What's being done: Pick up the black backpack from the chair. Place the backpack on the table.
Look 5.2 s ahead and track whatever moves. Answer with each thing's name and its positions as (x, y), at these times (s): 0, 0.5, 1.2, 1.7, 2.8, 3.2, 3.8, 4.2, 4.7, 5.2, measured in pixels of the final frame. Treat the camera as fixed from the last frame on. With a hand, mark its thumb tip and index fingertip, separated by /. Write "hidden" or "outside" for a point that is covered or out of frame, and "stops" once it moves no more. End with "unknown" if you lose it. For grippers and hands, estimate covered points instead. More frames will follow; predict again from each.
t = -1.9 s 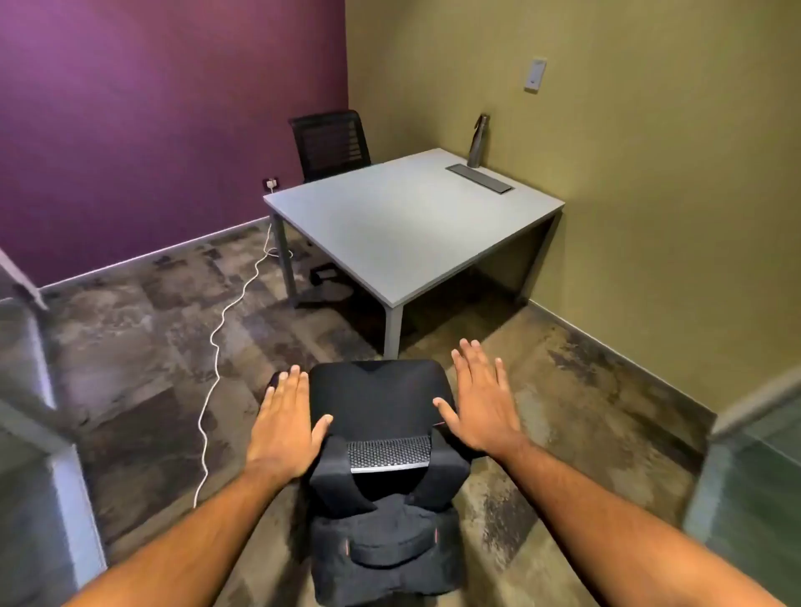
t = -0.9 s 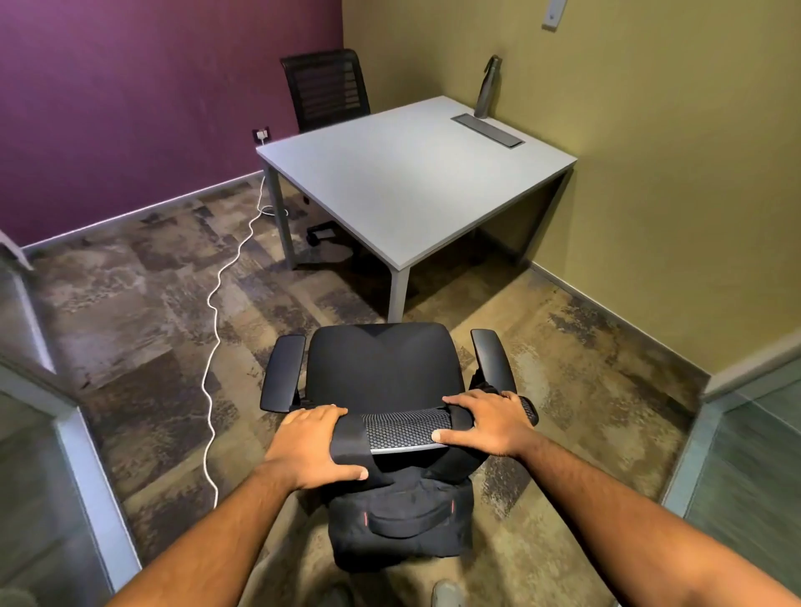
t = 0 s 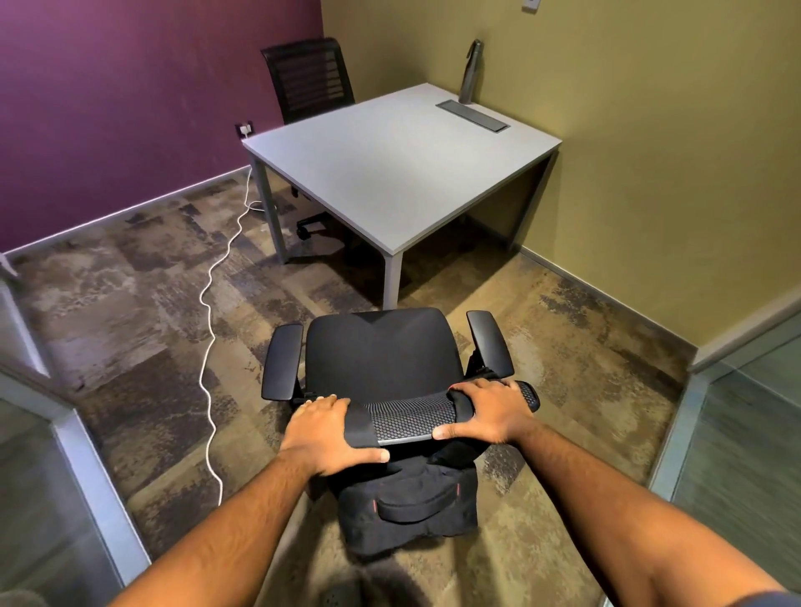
black Lenovo backpack: (408, 498) (418, 504) (428, 501) (387, 528) (386, 512) (392, 527) (385, 582) (412, 602) outside outside
left hand: (391, 452)/(349, 396) (391, 429)/(363, 397) (387, 419)/(364, 396) (386, 426)/(362, 403) (373, 399)/(368, 390) (300, 402)/(290, 397) (297, 470)/(285, 471) (385, 532)/(389, 535) (479, 550)/(471, 554) (578, 531)/(567, 539)
right hand: (435, 427)/(451, 385) (460, 395)/(474, 369) (544, 408)/(557, 401) (512, 446)/(532, 455) (383, 489)/(398, 507) (365, 489)/(389, 507) (367, 539)/(404, 555) (393, 543)/(428, 562) (486, 547)/(507, 566) (576, 516)/(604, 552)

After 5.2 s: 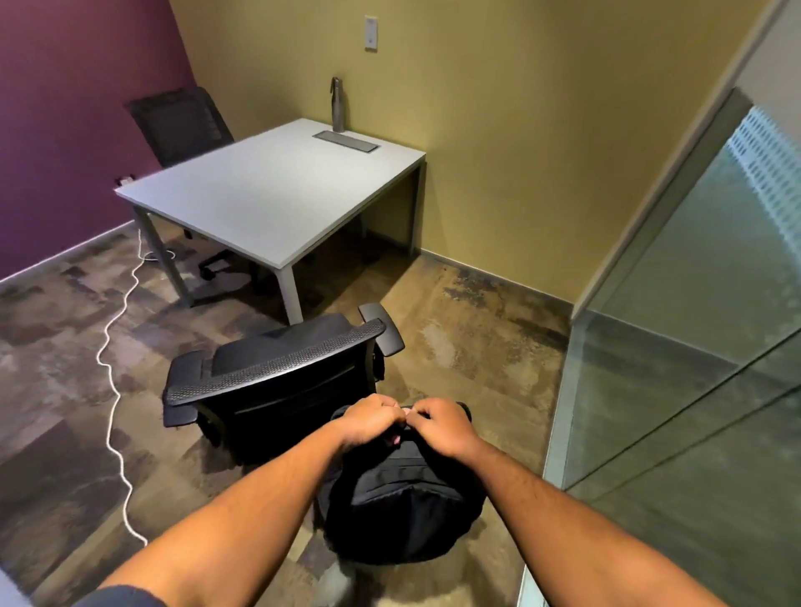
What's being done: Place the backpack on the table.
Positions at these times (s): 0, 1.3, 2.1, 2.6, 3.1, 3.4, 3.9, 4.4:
black Lenovo backpack: (400, 491) (498, 321) (503, 216) (487, 159) (471, 114) (454, 100) (413, 76) (394, 77)
left hand: (404, 421)/(397, 430) (503, 276)/(498, 283) (502, 181)/(499, 187) (481, 125)/(478, 132) (460, 68)/(457, 77) (440, 55)/(437, 63) (407, 27)/(403, 35) (391, 35)/(386, 41)
right hand: (407, 414)/(425, 431) (508, 273)/(515, 290) (506, 182)/(515, 190) (482, 125)/(489, 130) (461, 71)/(462, 82) (441, 56)/(443, 63) (408, 31)/(410, 35) (392, 43)/(395, 42)

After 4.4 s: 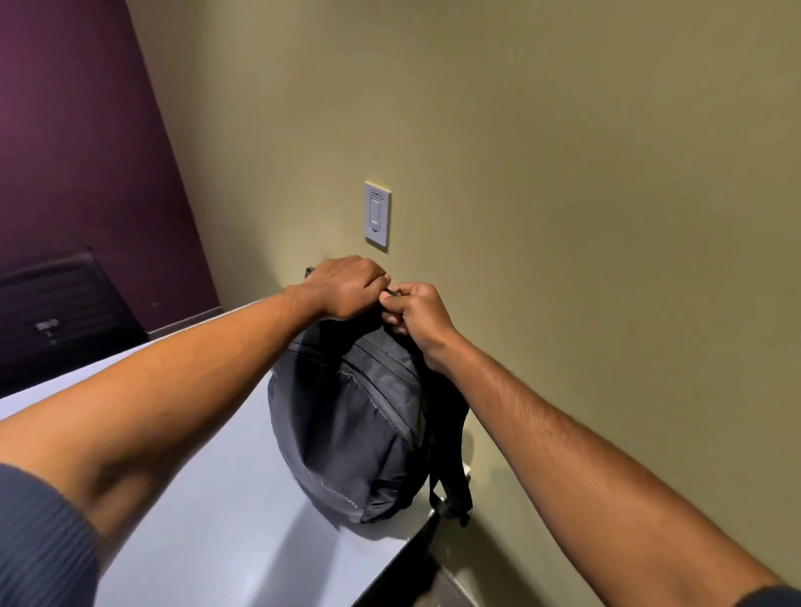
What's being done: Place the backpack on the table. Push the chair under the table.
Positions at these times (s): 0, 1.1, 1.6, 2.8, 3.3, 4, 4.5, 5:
black Lenovo backpack: (363, 413) (387, 394) (389, 391) (403, 378) stops
left hand: (386, 273)/(363, 293) (369, 294)/(366, 280) (313, 391)/(304, 417) (325, 363)/(323, 377) (316, 347)/(299, 330) (320, 448)/(282, 398) outside/(214, 545) outside
right hand: (381, 301)/(387, 306) (403, 292)/(411, 285) (402, 299)/(411, 281) (400, 298)/(415, 274) (378, 313)/(396, 278) (407, 442)/(414, 381) (395, 576)/(405, 486) outside

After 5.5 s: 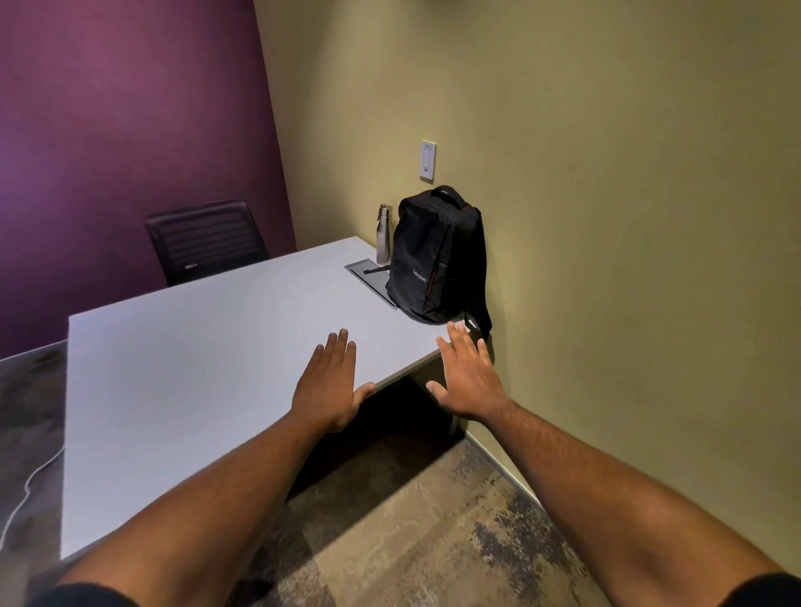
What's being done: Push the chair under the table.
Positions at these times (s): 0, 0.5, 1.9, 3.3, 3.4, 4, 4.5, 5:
left hand: (373, 378)/(351, 338) (353, 479)/(327, 420) outside unknown
right hand: (427, 382)/(442, 334) (415, 471)/(440, 406) outside unknown

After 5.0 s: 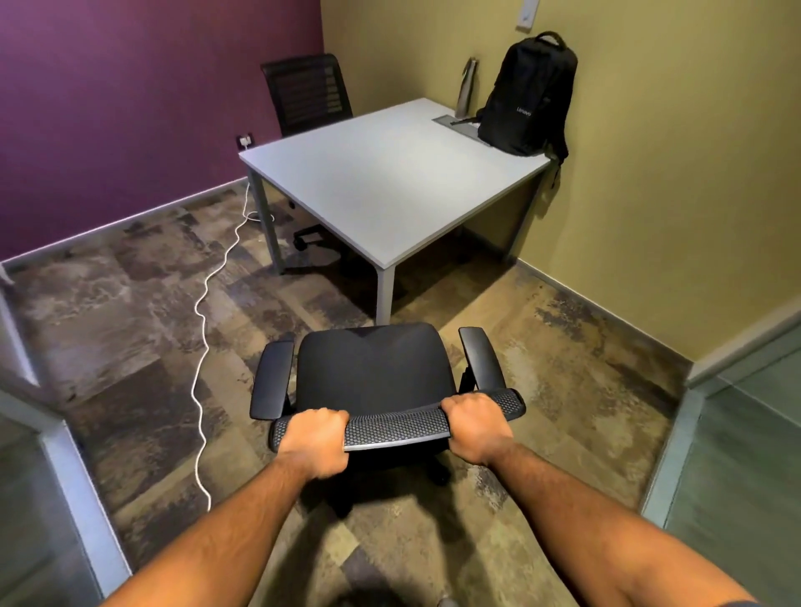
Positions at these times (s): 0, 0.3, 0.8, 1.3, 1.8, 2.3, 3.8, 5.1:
black mesh-back office chair: (382, 403) (381, 416) (387, 429) (398, 440) (435, 456) (476, 472) (537, 407) (527, 324)
left hand: (344, 449)/(342, 431) (336, 470)/(335, 448) (330, 492)/(332, 469) (338, 509)/(344, 483) (386, 524)/(391, 498) (442, 523)/(451, 496) (612, 427)/(583, 404) (672, 297)/(642, 295)
right hand: (453, 432)/(447, 414) (456, 457)/(448, 438) (455, 496)/(443, 464) (467, 524)/(453, 486) (514, 570)/(501, 523) (572, 604)/(557, 557) (692, 451)/(677, 424) (699, 285)/(678, 275)

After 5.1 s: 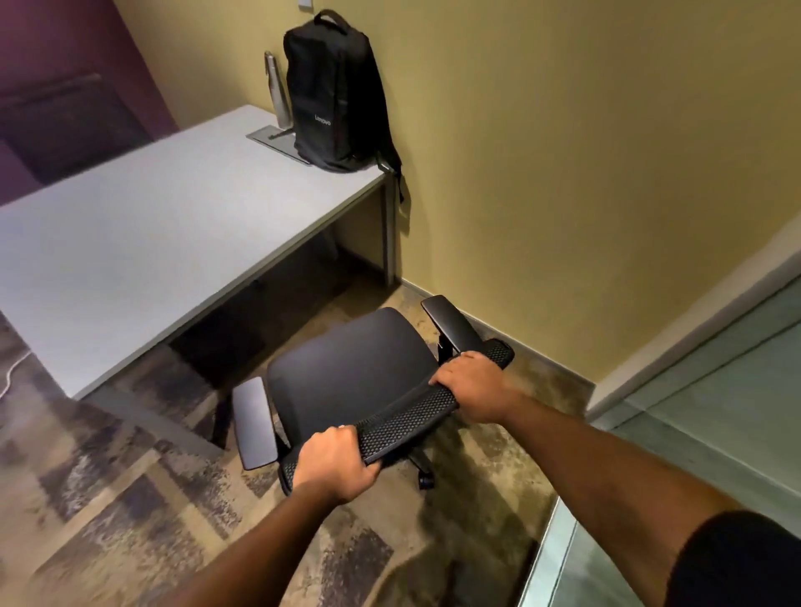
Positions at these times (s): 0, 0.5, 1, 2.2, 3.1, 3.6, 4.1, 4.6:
black mesh-back office chair: (363, 394) (376, 336) (376, 297) (384, 254) (308, 241) (296, 229) (281, 231) (277, 235)
left hand: (383, 457)/(357, 446) (390, 381)/(369, 378) (396, 333)/(372, 334) (394, 283)/(373, 287) (302, 263)/(283, 268) (280, 248)/(269, 251) (258, 250)/(249, 252) (258, 254)/(249, 249)
right hand: (456, 404)/(433, 386) (448, 333)/(425, 321) (442, 290)/(419, 280) (421, 246)/(403, 238) (340, 226)/(322, 219) (323, 214)/(309, 211) (306, 218)/(297, 213) (304, 220)/(290, 213)

